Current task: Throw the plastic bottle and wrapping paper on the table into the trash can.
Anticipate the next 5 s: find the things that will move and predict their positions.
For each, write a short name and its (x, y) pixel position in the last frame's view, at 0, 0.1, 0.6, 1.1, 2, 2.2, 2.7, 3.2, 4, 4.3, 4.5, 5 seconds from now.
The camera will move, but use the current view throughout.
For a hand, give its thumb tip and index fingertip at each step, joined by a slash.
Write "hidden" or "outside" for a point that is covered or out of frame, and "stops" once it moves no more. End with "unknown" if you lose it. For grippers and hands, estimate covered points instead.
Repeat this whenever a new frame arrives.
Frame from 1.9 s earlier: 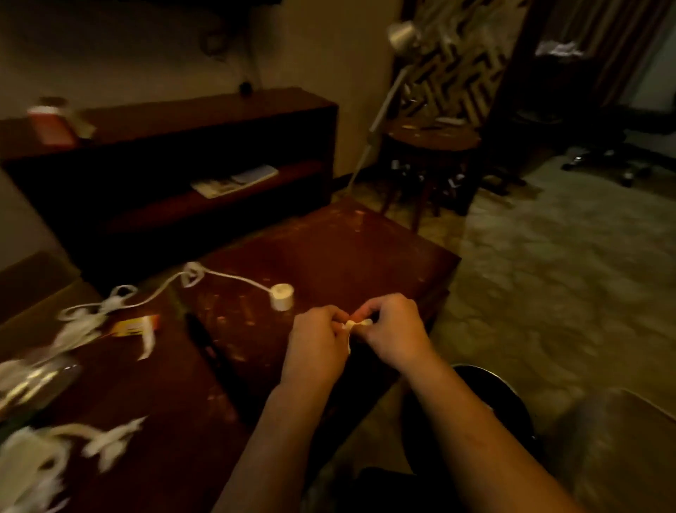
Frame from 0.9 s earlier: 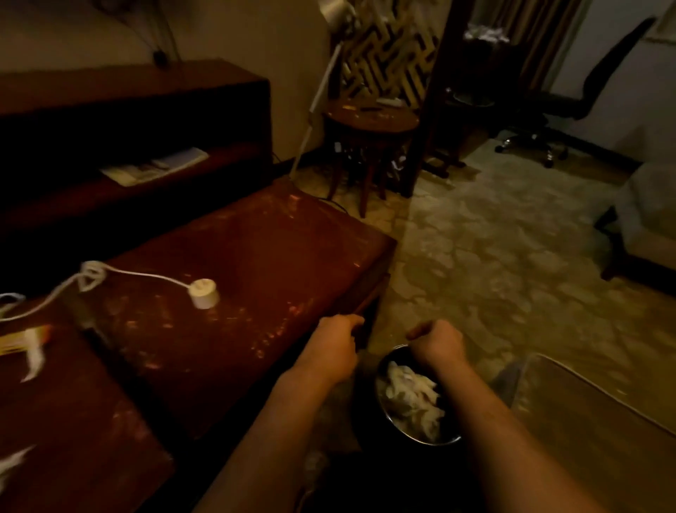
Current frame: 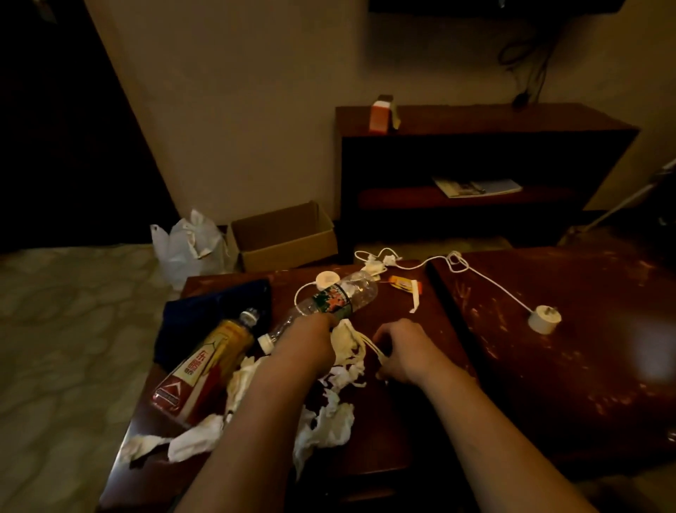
crumpled cream tissue: (343, 341) (351, 342) (416, 343) (609, 376) outside hidden hidden hidden hidden hidden hidden hidden
tiny white paper scrap: hidden (388, 375) (443, 366) (452, 370) (471, 379) stops
twisted white tissue piece: (345, 376) (345, 376) (345, 376) (345, 376) hidden hidden hidden (348, 370) (574, 369) outside outside hidden
left hand: (324, 352)/(338, 318) (334, 354)/(347, 321) (402, 334)/(415, 334) (599, 364)/(612, 348) outside outside (381, 350)/(391, 332) (335, 389)/(335, 359) (557, 378)/(574, 378) outside outside outside
right hand: (376, 375)/(373, 344) (382, 362)/(376, 341) (437, 349)/(429, 325) (592, 378)/(587, 374) outside outside (427, 363)/(423, 344) (347, 377)/(342, 358) (575, 373)/(572, 371) outside outside outside

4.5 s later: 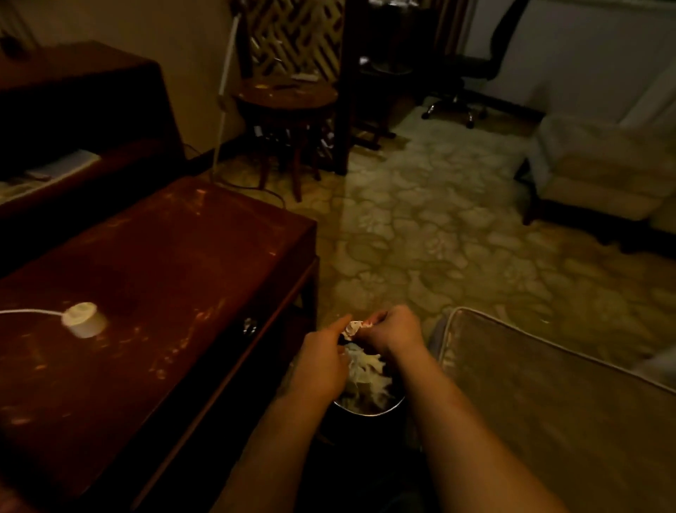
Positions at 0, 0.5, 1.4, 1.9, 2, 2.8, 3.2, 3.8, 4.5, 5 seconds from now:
left hand: (344, 355)/(358, 315) (349, 347)/(343, 312) (35, 419)/(38, 381) outside outside outside outside outside outside outside
right hand: (354, 334)/(363, 336) (368, 337)/(377, 336) (51, 407)/(20, 396) outside outside outside outside outside outside outside

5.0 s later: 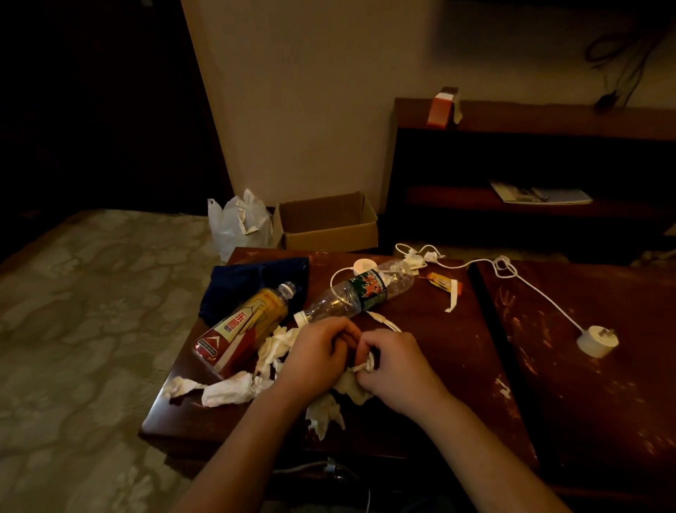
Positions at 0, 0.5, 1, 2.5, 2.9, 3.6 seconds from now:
large ragged white tissue: (341, 396) (326, 404) (322, 419) (352, 363) (353, 363) (398, 347)
left hand: (337, 341)/(362, 342) (322, 349)/(345, 349) (328, 356)/(340, 342) (333, 354)/(341, 316) (335, 357)/(345, 319) (393, 339)/(397, 322)
right hand: (360, 374)/(361, 368) (349, 376)/(345, 376) (328, 360)/(322, 343) (344, 358)/(338, 352) (339, 356)/(338, 352) (390, 338)/(382, 329)

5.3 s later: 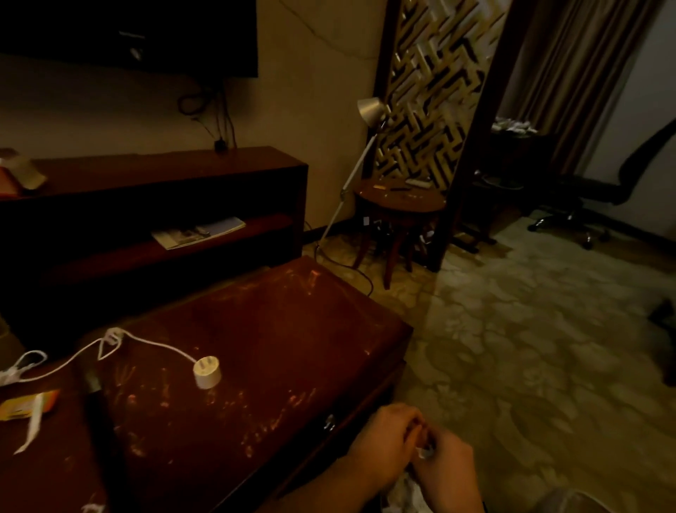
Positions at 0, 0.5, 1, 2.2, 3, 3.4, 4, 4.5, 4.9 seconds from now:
large ragged white tissue: (420, 455) (426, 466) (431, 476) hidden hidden hidden hidden hidden hidden
crumpled white tissue wad: hidden hidden hidden hidden outside outside outside outside (260, 445)

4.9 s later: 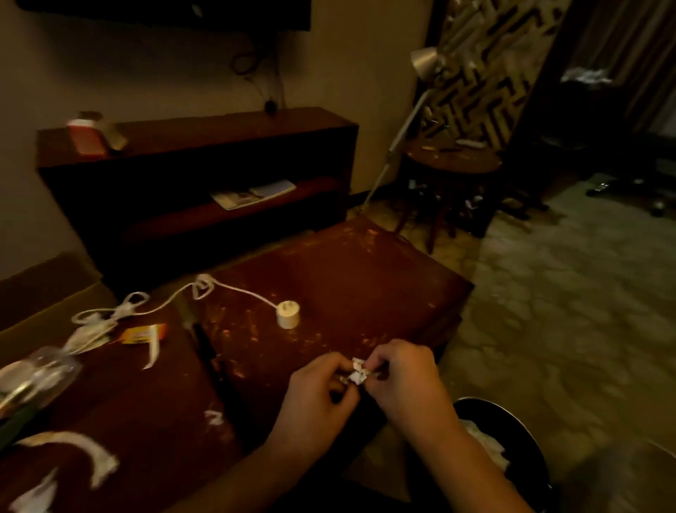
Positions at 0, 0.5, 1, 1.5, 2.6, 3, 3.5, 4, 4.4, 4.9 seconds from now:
crumpled white tissue wad: (357, 372) (514, 414) (499, 437) hidden hidden hidden hidden hidden hidden hidden
small torn white tissue piece: (36, 496) (36, 496) (36, 496) (36, 496) (67, 459) (324, 371) (513, 429) hidden hidden hidden
left hand: (353, 386)/(363, 378) (506, 419)/(515, 415) (478, 433)/(489, 412) (281, 409)/(300, 399) (64, 474)/(70, 452) (321, 380)/(327, 373) (514, 430)/(515, 412) (427, 408)/(448, 395) (149, 453)/(158, 410) (93, 483)/(99, 430)
right hand: (366, 374)/(365, 375) (518, 428)/(516, 427) (526, 442)/(520, 421) (288, 378)/(277, 371) (66, 459)/(55, 454) (325, 374)/(322, 375) (521, 436)/(523, 441) (435, 390)/(424, 380) (155, 422)/(145, 409) (212, 417)/(204, 412)

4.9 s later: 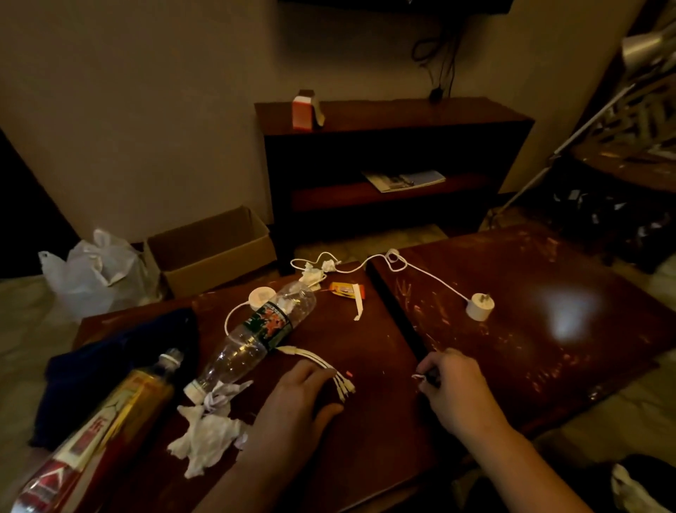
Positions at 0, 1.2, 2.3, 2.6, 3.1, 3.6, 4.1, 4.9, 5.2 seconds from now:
white paper strip: (358, 301) (358, 301) (358, 301) (361, 299) (361, 291) (588, 388) hidden hidden hidden
left hand: (344, 406)/(342, 364) outside (315, 357)/(332, 334) (323, 350)/(340, 326) (328, 360)/(342, 339) (587, 382)/(597, 379) outside (350, 339)/(354, 304) (326, 333)/(333, 291)
right hand: (419, 383)/(415, 377) outside (356, 321)/(356, 284) (352, 314)/(355, 285) (364, 310)/(362, 302) (586, 391)/(593, 402) outside (378, 315)/(376, 294) (347, 312)/(351, 279)

